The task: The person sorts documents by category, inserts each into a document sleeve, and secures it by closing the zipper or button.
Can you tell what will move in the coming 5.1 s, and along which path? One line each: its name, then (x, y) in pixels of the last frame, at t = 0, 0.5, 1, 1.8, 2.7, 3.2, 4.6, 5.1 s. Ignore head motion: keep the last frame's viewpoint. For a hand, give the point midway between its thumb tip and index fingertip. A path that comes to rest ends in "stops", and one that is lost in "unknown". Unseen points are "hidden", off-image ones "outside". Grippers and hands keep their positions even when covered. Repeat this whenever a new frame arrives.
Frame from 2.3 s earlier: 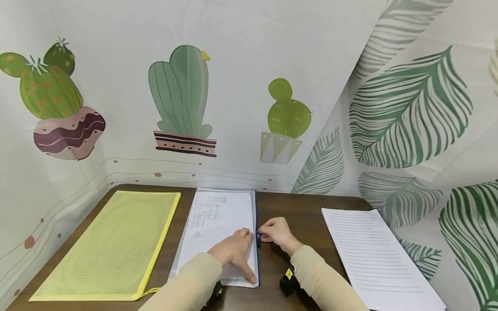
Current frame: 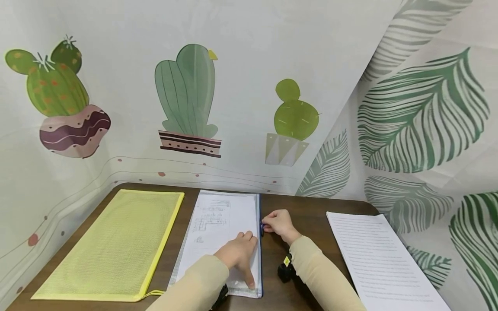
right hand: (264, 221) (264, 217) (264, 213) (263, 205) (261, 195) (261, 189) (262, 189) (265, 202)

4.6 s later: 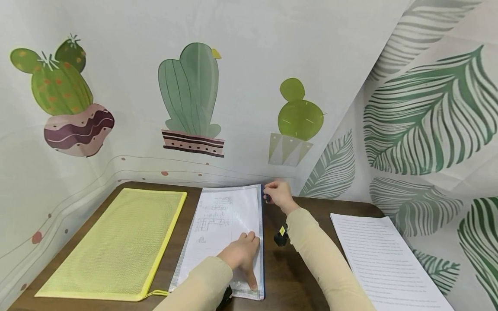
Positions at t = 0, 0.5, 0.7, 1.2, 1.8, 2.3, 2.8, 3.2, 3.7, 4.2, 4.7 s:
left hand: (258, 266) (258, 266) (258, 266) (258, 266) (259, 266) (261, 262) (263, 256) (258, 243) (237, 228) (220, 226) (209, 227)
right hand: (265, 189) (268, 202) (268, 204) (268, 206) (268, 210) (277, 220) (291, 227) (301, 228) (311, 228) (321, 228) (340, 234)

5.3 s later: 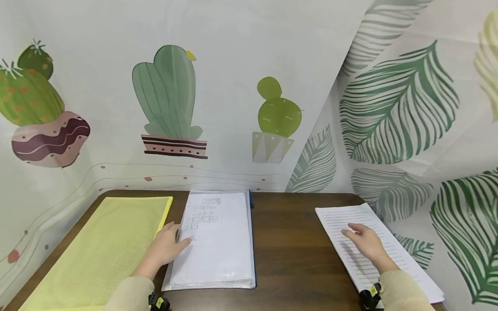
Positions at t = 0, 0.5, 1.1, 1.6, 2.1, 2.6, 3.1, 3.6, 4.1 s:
yellow mesh document sleeve: (101, 251) (101, 251) (101, 251) (103, 251) (103, 251) (102, 252) (106, 249) (112, 246) (120, 246)
stack of printed white pages: (371, 251) (371, 251) (371, 251) (363, 252) (359, 254) (357, 253) (354, 251) (351, 249) (344, 244)
left hand: (184, 233) (165, 236) (151, 244) (151, 247) (150, 248) (148, 247) (144, 240) (146, 234) (156, 229)
right hand: (348, 228) (371, 231) (384, 241) (379, 245) (382, 254) (385, 252) unknown

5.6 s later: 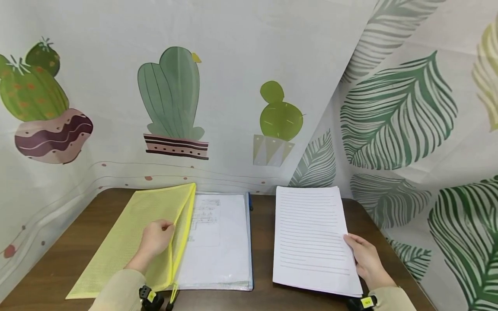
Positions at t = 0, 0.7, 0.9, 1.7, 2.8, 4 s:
yellow mesh document sleeve: (142, 238) (153, 237) (156, 237) (164, 236) (170, 236) (169, 238)
stack of printed white pages: (312, 238) (295, 237) (290, 236) (273, 227) (245, 238) (243, 231)
left hand: (172, 227) (182, 226) (185, 225) (192, 226) (198, 225) (202, 231)
right hand: (346, 236) (328, 235) (322, 234) (306, 224) (276, 233) (275, 222)

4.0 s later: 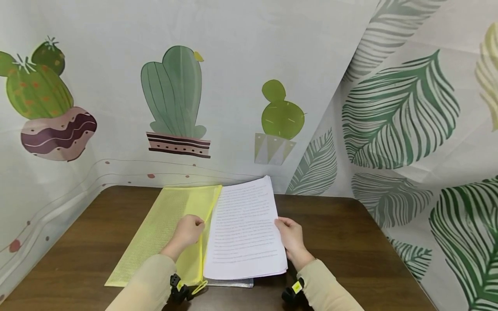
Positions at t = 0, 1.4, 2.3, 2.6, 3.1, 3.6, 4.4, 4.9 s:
stack of printed white pages: (244, 229) (240, 236) (242, 230) (242, 230) (238, 234) (238, 235) (238, 229) (233, 229)
left hand: (204, 229) (206, 241) (208, 256) (209, 260) (208, 242) (207, 240) (203, 237) (206, 236)
right hand: (276, 220) (270, 237) (276, 245) (275, 243) (270, 246) (273, 234) (273, 229) (269, 229)

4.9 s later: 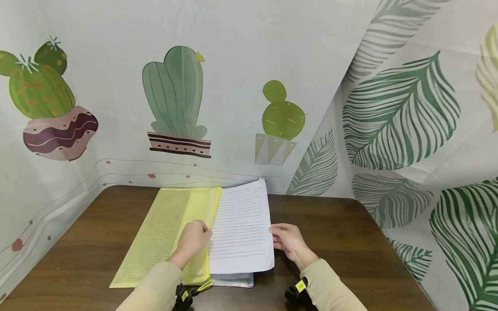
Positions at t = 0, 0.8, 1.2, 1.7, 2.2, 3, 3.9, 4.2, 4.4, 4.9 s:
yellow mesh document sleeve: (173, 235) (175, 235) (176, 235) (177, 235) (178, 235) (180, 235) (181, 235) stops
left hand: (207, 235) (210, 237) (209, 235) (210, 235) (213, 234) (215, 235) (216, 236) stops
right hand: (270, 229) (264, 231) (263, 230) (261, 231) (259, 230) (255, 230) (253, 230) stops

